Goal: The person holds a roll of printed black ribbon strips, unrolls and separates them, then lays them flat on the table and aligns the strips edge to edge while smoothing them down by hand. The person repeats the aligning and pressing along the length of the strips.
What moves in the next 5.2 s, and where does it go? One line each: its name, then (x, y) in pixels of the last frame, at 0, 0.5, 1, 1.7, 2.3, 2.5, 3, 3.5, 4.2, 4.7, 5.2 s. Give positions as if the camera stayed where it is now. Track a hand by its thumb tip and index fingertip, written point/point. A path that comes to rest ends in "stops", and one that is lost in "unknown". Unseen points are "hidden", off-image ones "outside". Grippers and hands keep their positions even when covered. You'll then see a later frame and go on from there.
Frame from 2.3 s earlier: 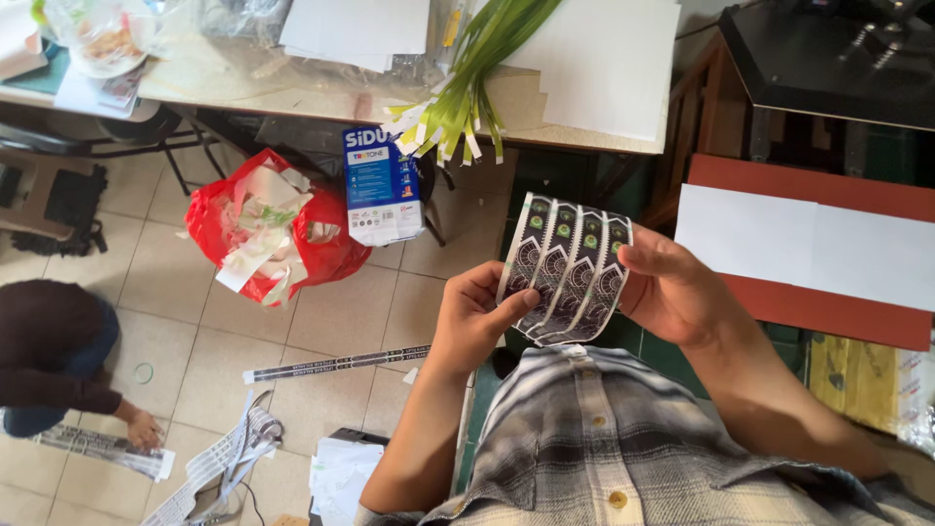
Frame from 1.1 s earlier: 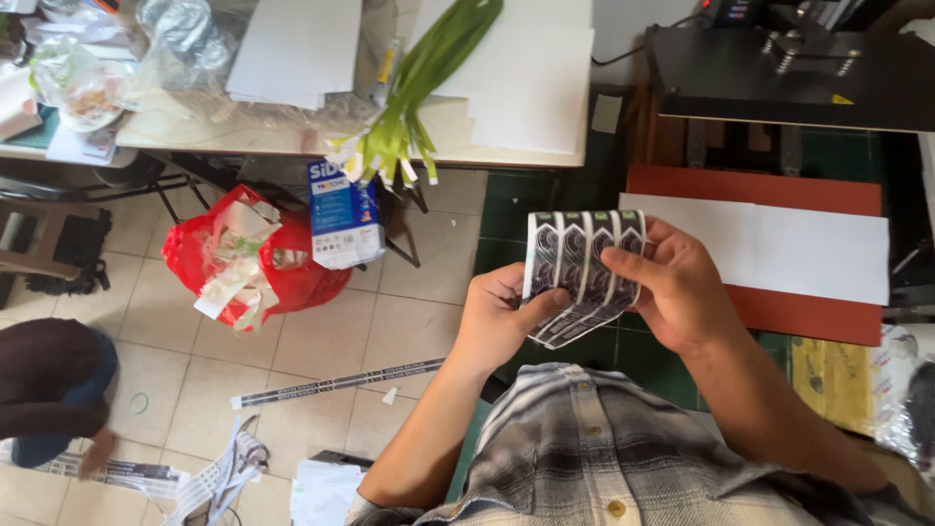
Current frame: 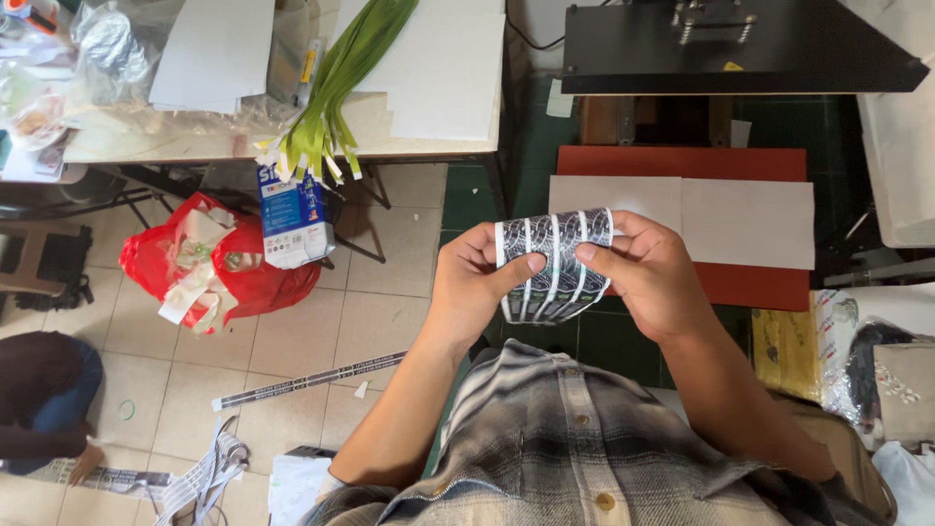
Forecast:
sheet of printed black ribbon strips: (555, 260) (562, 232) (541, 236) (559, 245) (578, 250) (567, 251) (495, 244) (415, 186) (345, 166) (341, 141) (346, 130)
left hand: (537, 261)/(529, 242) (549, 227)/(553, 210) (550, 222)/(538, 195) (542, 246)/(546, 213) (564, 267)/(568, 220) (551, 275)/(555, 226) (466, 269)/(463, 219) (387, 224)/(381, 183) (317, 193)/(332, 186) (335, 181)/(339, 177) (339, 171)/(347, 166)
right hand: (586, 248)/(578, 227) (630, 202)/(603, 192) (582, 236)/(575, 216) (600, 233)/(590, 206) (604, 233)/(603, 207) (592, 233)/(593, 205) (520, 216)/(497, 210) (437, 156)/(422, 153) (370, 160)/(356, 149) (360, 129)/(344, 123) (363, 122)/(347, 111)

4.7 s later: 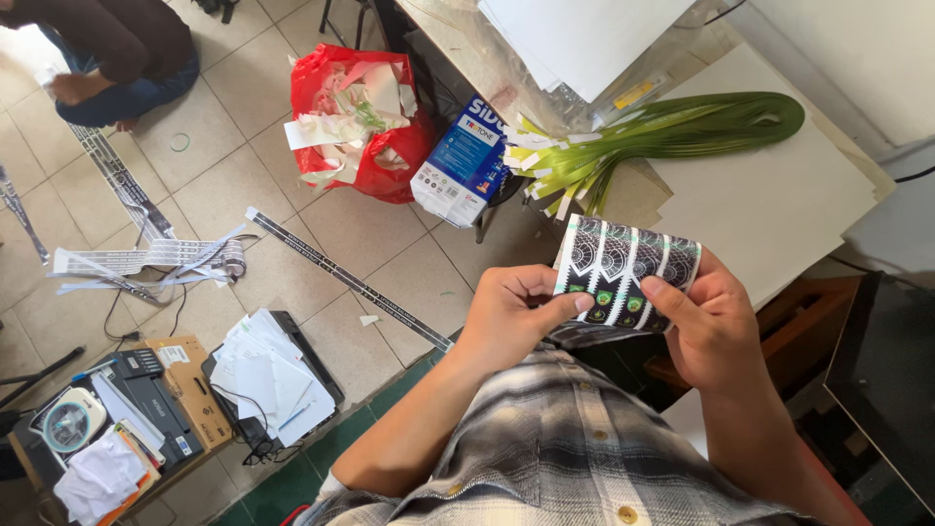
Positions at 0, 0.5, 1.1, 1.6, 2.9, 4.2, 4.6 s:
sheet of printed black ribbon strips: (625, 272) (640, 267) (637, 268) (651, 273) (670, 288) (675, 280) (682, 288)
left hand: (585, 303)/(587, 296) (595, 295)/(604, 291) (594, 292)/(587, 252) (612, 289)/(595, 229) (632, 284)/(633, 243) (627, 292)/(614, 243) (632, 292)/(611, 265)
right hand: (654, 282)/(644, 257) (663, 280)/(658, 249) (616, 295)/(654, 256) (623, 292)/(665, 262) (642, 302)/(682, 276) (649, 296)/(689, 268) (657, 305)/(697, 276)

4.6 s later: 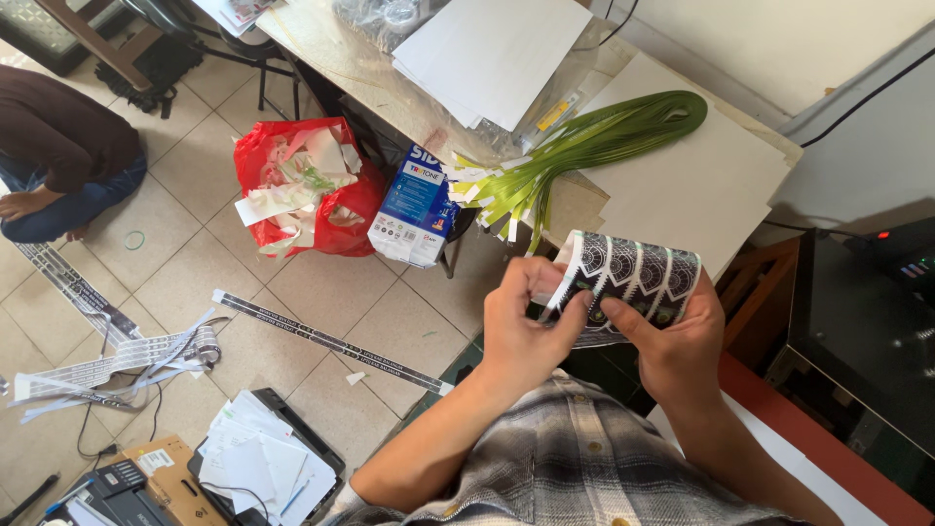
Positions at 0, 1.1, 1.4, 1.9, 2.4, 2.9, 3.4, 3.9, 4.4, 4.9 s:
sheet of printed black ribbon strips: (628, 281) (610, 287) (612, 286) (602, 285) (613, 278) (631, 277) (599, 318) (551, 382) (567, 403) (577, 403)
left hand: (585, 294)/(558, 273) (574, 313)/(577, 298) (573, 302)/(571, 286) (563, 316)/(559, 292) (565, 303)/(573, 281) (582, 299)/(576, 272) (565, 311)/(571, 293) (532, 358)/(543, 341) (544, 382)/(550, 365) (555, 371)/(564, 360)
right hand: (611, 301)/(640, 266) (596, 312)/(612, 267) (590, 310)/(615, 267) (581, 309)/(599, 268) (590, 302)/(614, 267) (611, 294)/(640, 259) (700, 284)/(656, 313) (573, 352)/(579, 346) (587, 371)/(599, 372) (595, 373)/(614, 375)

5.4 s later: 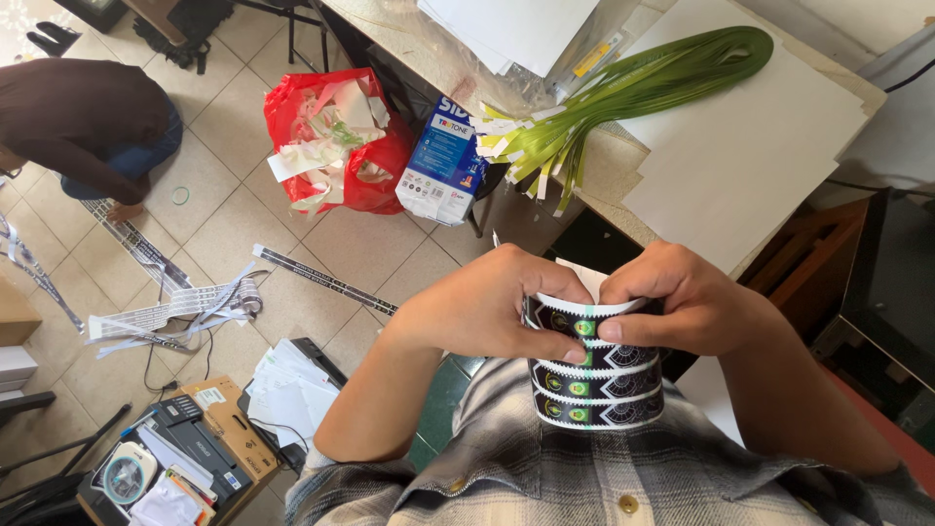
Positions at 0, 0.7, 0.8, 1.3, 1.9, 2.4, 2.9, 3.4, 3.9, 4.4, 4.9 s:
sheet of printed black ribbon strips: (596, 364) (587, 272) (598, 281) (488, 203) (511, 171) (574, 173) (485, 261) (466, 310) (502, 416) (526, 440) (453, 477)
left hand: (576, 361)/(590, 321) (459, 293)/(518, 345) (485, 277)/(570, 285) (411, 146)/(420, 131) (248, 170)/(252, 141) (299, 227)/(300, 213) (220, 266)/(216, 247) (444, 369)/(472, 360) (478, 399)/(480, 391) (505, 420)/(510, 408) (410, 500)/(412, 489)
right hand: (608, 335)/(625, 337) (650, 272)/(597, 206) (653, 282)/(600, 211) (617, 335)/(598, 317) (775, 174)/(777, 164) (740, 171)/(741, 173) (691, 180)/(689, 187) (489, 307)/(476, 301) (603, 388)/(578, 394) (679, 516)/(648, 519) (695, 489)/(684, 480)

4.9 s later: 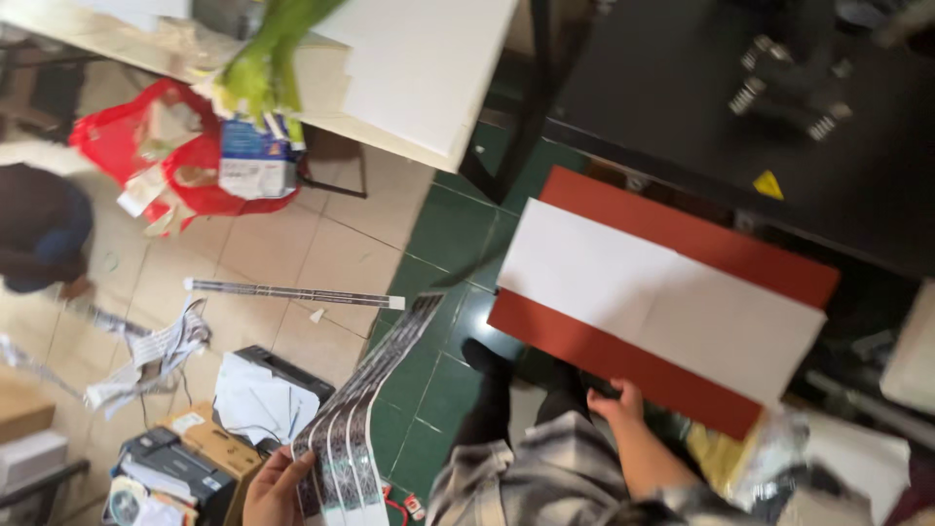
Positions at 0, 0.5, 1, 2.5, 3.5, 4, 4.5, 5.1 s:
sheet of printed black ribbon strips: (351, 424) (382, 476) (422, 461) (324, 322) (320, 79) (269, 30) (295, 69) (261, 49)
left hand: (305, 455)/(307, 445) (348, 490)/(353, 483) (390, 465)/(394, 462) (238, 378)/(242, 365) (67, 160)/(71, 147) outside (394, 153)/(399, 97) (418, 180)/(424, 132)
right hand: (612, 364)/(608, 360) (639, 337)/(634, 330) (671, 283)/(666, 276) (426, 195)/(380, 221) outside (515, 120)/(511, 123) (479, 148)/(473, 157) (509, 163)/(551, 152)

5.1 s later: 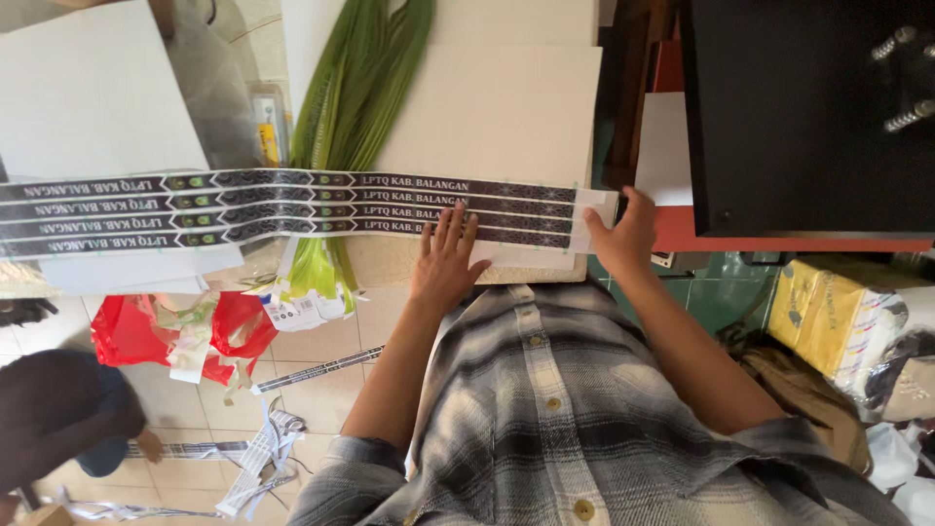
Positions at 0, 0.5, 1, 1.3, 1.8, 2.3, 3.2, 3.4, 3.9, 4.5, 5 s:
sheet of printed black ribbon strips: (270, 203) (260, 207) (318, 208) (331, 208) (363, 213) (403, 214) (388, 220) (385, 220) (382, 220) (378, 220) (386, 219)
left hand: (496, 256)/(477, 204) (520, 264)/(494, 210) (535, 267)/(513, 215) (499, 247)/(475, 203) (494, 253)/(470, 209) (484, 271)/(461, 223) (463, 200)/(460, 178) (464, 195)/(462, 182) (468, 196)/(466, 186) (467, 191)/(465, 180) (471, 189)/(471, 178)
right hand: (583, 202)/(625, 175) (520, 247)/(527, 199) (541, 237)/(557, 192) (507, 242)/(512, 196) (529, 249)/(533, 202) (555, 231)/(570, 194) (491, 239)/(493, 194) (482, 223)/(480, 191) (474, 202)/(472, 191) (476, 200)/(474, 188) (467, 199)/(466, 173)

